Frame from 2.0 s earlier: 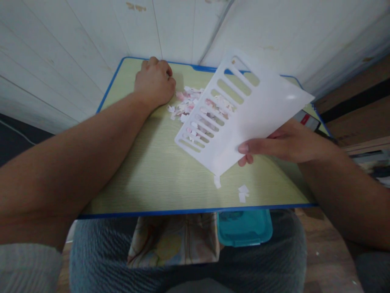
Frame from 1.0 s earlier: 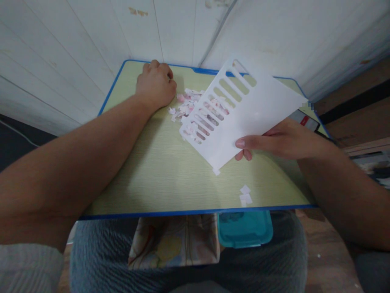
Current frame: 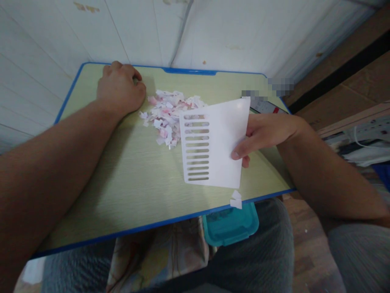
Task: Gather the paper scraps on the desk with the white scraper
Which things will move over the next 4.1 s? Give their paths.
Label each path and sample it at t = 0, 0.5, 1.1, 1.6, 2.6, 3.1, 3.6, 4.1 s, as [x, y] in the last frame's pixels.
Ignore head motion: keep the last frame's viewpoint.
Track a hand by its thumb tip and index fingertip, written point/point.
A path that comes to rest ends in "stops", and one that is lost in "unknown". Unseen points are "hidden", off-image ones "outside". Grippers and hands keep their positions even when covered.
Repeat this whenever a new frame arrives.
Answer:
white slotted plastic scraper: [214, 142] [212, 164] [229, 83] [245, 76] [212, 107] [240, 83] [233, 86] [219, 101]
small clump of white paper scraps: [236, 199] [237, 207] hidden hidden hidden hidden hidden hidden
right hand: [232, 166]/[233, 163] [236, 185]/[244, 182] [210, 117]/[221, 134] [224, 105]/[233, 116] [204, 135]/[218, 145] [225, 116]/[232, 127] [215, 118]/[227, 130] [202, 138]/[220, 151]

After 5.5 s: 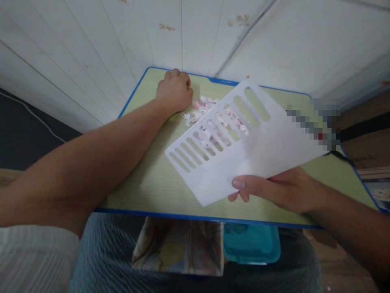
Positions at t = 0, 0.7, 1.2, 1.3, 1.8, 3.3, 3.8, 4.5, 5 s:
white slotted plastic scraper: [243, 145] [246, 137] [232, 157] [249, 134] [276, 113] [254, 126] [245, 139] [258, 124] [245, 137]
right hand: [228, 182]/[238, 201] [227, 173]/[240, 190] [227, 193]/[234, 209] [235, 171]/[245, 187] [250, 144]/[261, 155] [235, 158]/[247, 170] [235, 166]/[246, 170] [238, 155]/[250, 166] [231, 171]/[242, 180]

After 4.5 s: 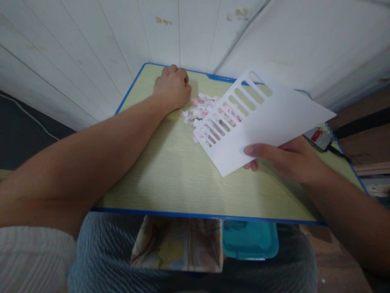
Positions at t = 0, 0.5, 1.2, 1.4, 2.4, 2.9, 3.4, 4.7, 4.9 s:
white slotted plastic scraper: [257, 120] [244, 134] [235, 149] [237, 146] [314, 87] [286, 97] [315, 82] [262, 82] [288, 80]
pile of pink and white paper scraps: [209, 117] [209, 117] [209, 117] [209, 117] [211, 118] [209, 118] [215, 119] [220, 127] [221, 125]
left hand: [185, 87]/[187, 83] [185, 86]/[186, 82] [185, 86]/[186, 81] [185, 86]/[187, 82] [188, 88]/[189, 81] [185, 86]/[187, 83] [186, 87]/[188, 82] [172, 76]/[179, 73] [172, 76]/[179, 72]
right hand: [237, 152]/[250, 163] [230, 168]/[241, 177] [227, 180]/[236, 191] [229, 184]/[240, 195] [270, 123]/[278, 133] [252, 125]/[262, 141] [280, 111]/[287, 117] [258, 93]/[259, 94] [274, 97]/[276, 100]

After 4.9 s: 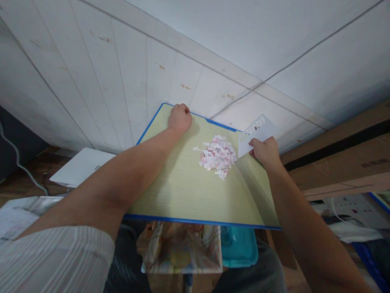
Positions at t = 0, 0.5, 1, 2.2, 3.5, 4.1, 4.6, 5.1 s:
white slotted plastic scraper: [256, 135] [265, 148] [267, 158] [272, 171] [255, 155] [252, 160] [255, 163] [258, 162]
pile of pink and white paper scraps: [218, 156] [218, 156] [218, 156] [218, 156] [217, 155] [225, 156] stops
white paper strip: hidden hidden hidden hidden [220, 177] [214, 187] [229, 198] [229, 198]
left hand: [183, 116]/[189, 115] [184, 115]/[188, 116] [185, 115]/[187, 116] [177, 151]/[175, 140] [193, 130]/[196, 123] [192, 129]/[194, 128] [193, 129]/[194, 127] [197, 131]/[197, 129]
right hand: [249, 142]/[250, 144] [258, 154]/[260, 157] [256, 164]/[256, 162] [253, 173]/[254, 178] [234, 172]/[233, 181] [232, 186]/[229, 182] [243, 184]/[249, 191] [243, 187]/[247, 189]

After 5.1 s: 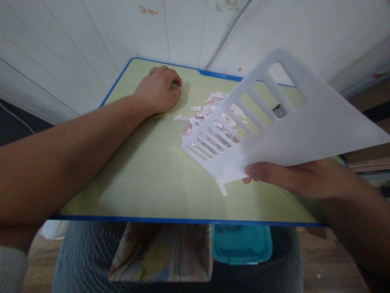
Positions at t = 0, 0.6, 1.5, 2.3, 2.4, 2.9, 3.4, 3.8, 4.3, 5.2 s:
white slotted plastic scraper: [277, 126] [270, 121] [252, 163] [255, 128] [260, 122] [239, 54] [227, 53] [232, 36] [296, 85] [290, 105]
pile of pink and white paper scraps: [212, 120] [212, 120] [212, 120] [212, 120] [212, 120] [212, 120] [212, 120] [212, 120] [212, 120] [203, 126]
white paper strip: [222, 188] [233, 193] [252, 223] hidden hidden hidden hidden hidden hidden hidden
left hand: [182, 92]/[186, 89] [182, 92]/[185, 89] [184, 92]/[186, 89] [192, 75]/[186, 78] [202, 61]/[196, 75] [231, 69]/[211, 75] [224, 66]/[203, 75] [219, 63]/[207, 60] [256, 88]/[234, 94] [186, 100]/[193, 91]
right hand: [245, 172]/[253, 176] [246, 169]/[258, 180] [253, 197]/[264, 209] [246, 169]/[253, 172] [242, 163]/[251, 166] [279, 110]/[291, 101] [273, 122]/[282, 121] [307, 82]/[305, 87] [229, 133]/[248, 134] [232, 138]/[244, 157]

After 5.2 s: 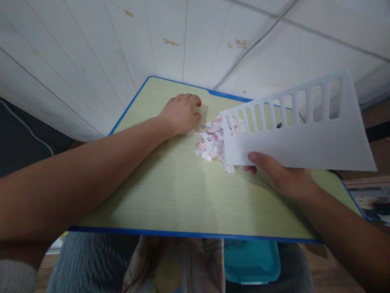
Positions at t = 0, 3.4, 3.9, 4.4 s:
white slotted plastic scraper: [296, 130] [243, 145] [229, 166] [285, 113]
pink paper scrap: hidden [195, 205] [202, 242] hidden
right hand: [243, 154]/[254, 172] [220, 182]/[241, 187] [216, 211]/[211, 203] [242, 139]/[247, 158]

